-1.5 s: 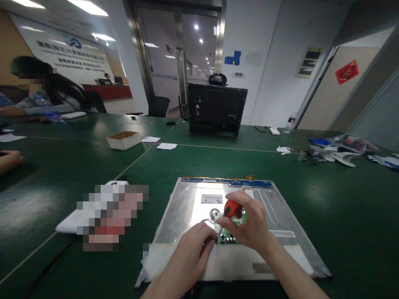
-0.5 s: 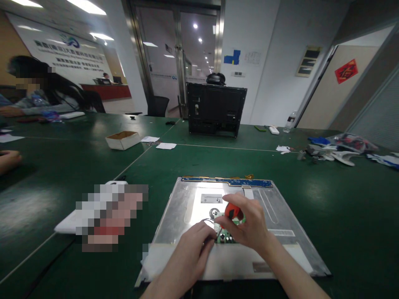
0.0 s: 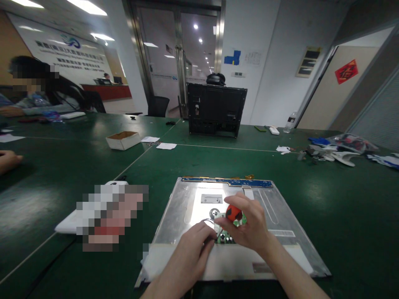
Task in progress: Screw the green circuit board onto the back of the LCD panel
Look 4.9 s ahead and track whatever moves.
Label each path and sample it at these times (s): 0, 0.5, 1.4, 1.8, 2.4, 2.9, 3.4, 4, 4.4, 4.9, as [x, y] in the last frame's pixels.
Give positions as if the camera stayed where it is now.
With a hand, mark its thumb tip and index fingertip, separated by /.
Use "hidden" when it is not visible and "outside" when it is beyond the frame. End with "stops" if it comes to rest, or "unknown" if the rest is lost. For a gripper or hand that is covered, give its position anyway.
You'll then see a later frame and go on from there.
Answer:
orange and black screwdriver: [230, 216] [230, 217] [225, 218] [229, 215] [226, 210] [221, 215] stops
right hand: [221, 217]/[224, 205] [223, 216]/[222, 204] [229, 217]/[221, 196] [220, 218]/[223, 204] [213, 211]/[226, 211] [214, 211]/[220, 210] [211, 220]/[227, 219] [212, 228]/[220, 218] [222, 220]/[212, 209] [216, 214]/[214, 207]

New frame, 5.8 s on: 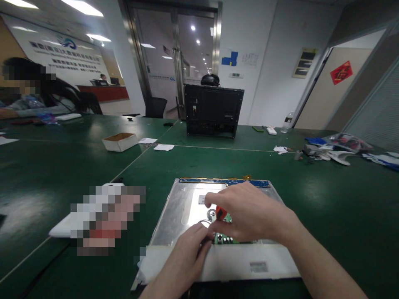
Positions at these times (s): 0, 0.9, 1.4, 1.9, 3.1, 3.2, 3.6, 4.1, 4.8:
right hand: [213, 224]/[210, 211] [218, 219]/[207, 210] [215, 217]/[214, 211] [214, 216]/[214, 211] [215, 227]/[214, 216] [208, 229]/[215, 215] [216, 226]/[212, 215] [216, 225]/[212, 216] [206, 225]/[213, 213]

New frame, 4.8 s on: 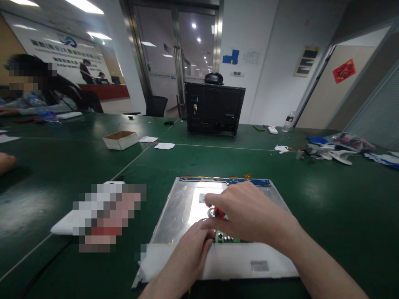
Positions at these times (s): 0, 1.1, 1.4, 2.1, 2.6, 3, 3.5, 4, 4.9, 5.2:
right hand: [207, 223]/[214, 212] [213, 217]/[219, 215] [212, 221]/[219, 212] [216, 216]/[214, 210] [217, 217]/[208, 206] [214, 214]/[210, 206] [211, 217]/[210, 209] [210, 220]/[211, 213] [206, 223]/[215, 213] [215, 216]/[213, 213]

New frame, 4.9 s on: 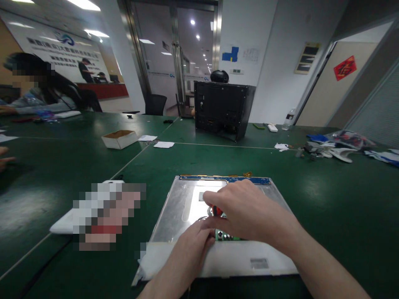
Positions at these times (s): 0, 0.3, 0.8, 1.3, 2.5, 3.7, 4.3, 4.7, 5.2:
orange and black screwdriver: [217, 212] [214, 212] [216, 213] [216, 214] [220, 205] [265, 205] [269, 209] [257, 202] [249, 200]
left hand: [209, 238]/[216, 238] [210, 237]/[216, 239] [210, 238]/[217, 237] [211, 238]/[217, 239] [209, 239]/[215, 242] [193, 235]/[196, 217] [186, 232]/[187, 208] [179, 221]/[182, 203] [180, 205]/[177, 206]
right hand: [206, 221]/[214, 211] [214, 215]/[212, 211] [212, 219]/[213, 213] [216, 218]/[213, 215] [213, 210]/[220, 203] [269, 203]/[266, 205] [275, 213]/[267, 213] [262, 205]/[255, 207] [255, 202]/[249, 205]

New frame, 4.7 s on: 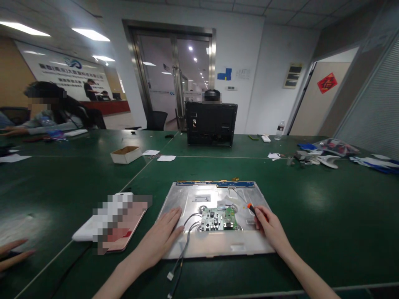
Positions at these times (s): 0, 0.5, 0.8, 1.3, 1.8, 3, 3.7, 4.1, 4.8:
orange and black screwdriver: [251, 208] [243, 206] [241, 200] [226, 179] [225, 187] [229, 183] [234, 178] stops
left hand: [182, 227]/[184, 212] [183, 213]/[180, 214] [194, 201]/[194, 200] [201, 198]/[205, 201] [202, 197]/[206, 198] [207, 193]/[208, 194] [222, 199]/[226, 203] [225, 204]/[228, 208] [228, 205]/[229, 207]
right hand: [254, 209]/[250, 212] [248, 207]/[244, 211] [245, 200]/[241, 204] [229, 179]/[228, 184] [228, 187]/[227, 191] [232, 184]/[230, 188] [238, 179]/[235, 183] [236, 181]/[234, 184] [235, 181]/[232, 185]

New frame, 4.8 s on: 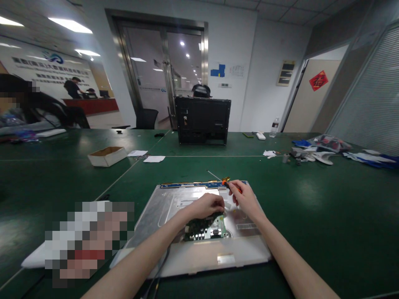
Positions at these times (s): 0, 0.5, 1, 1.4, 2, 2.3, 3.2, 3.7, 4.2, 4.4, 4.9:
orange and black screwdriver: [225, 182] [226, 182] [240, 179] [236, 181] [230, 189] [229, 189] stops
right hand: [229, 184]/[227, 188] [230, 183]/[228, 187] [237, 178]/[244, 179] [230, 171]/[233, 170] [227, 182]/[230, 176] [224, 184]/[227, 175] [223, 189]/[224, 172] stops

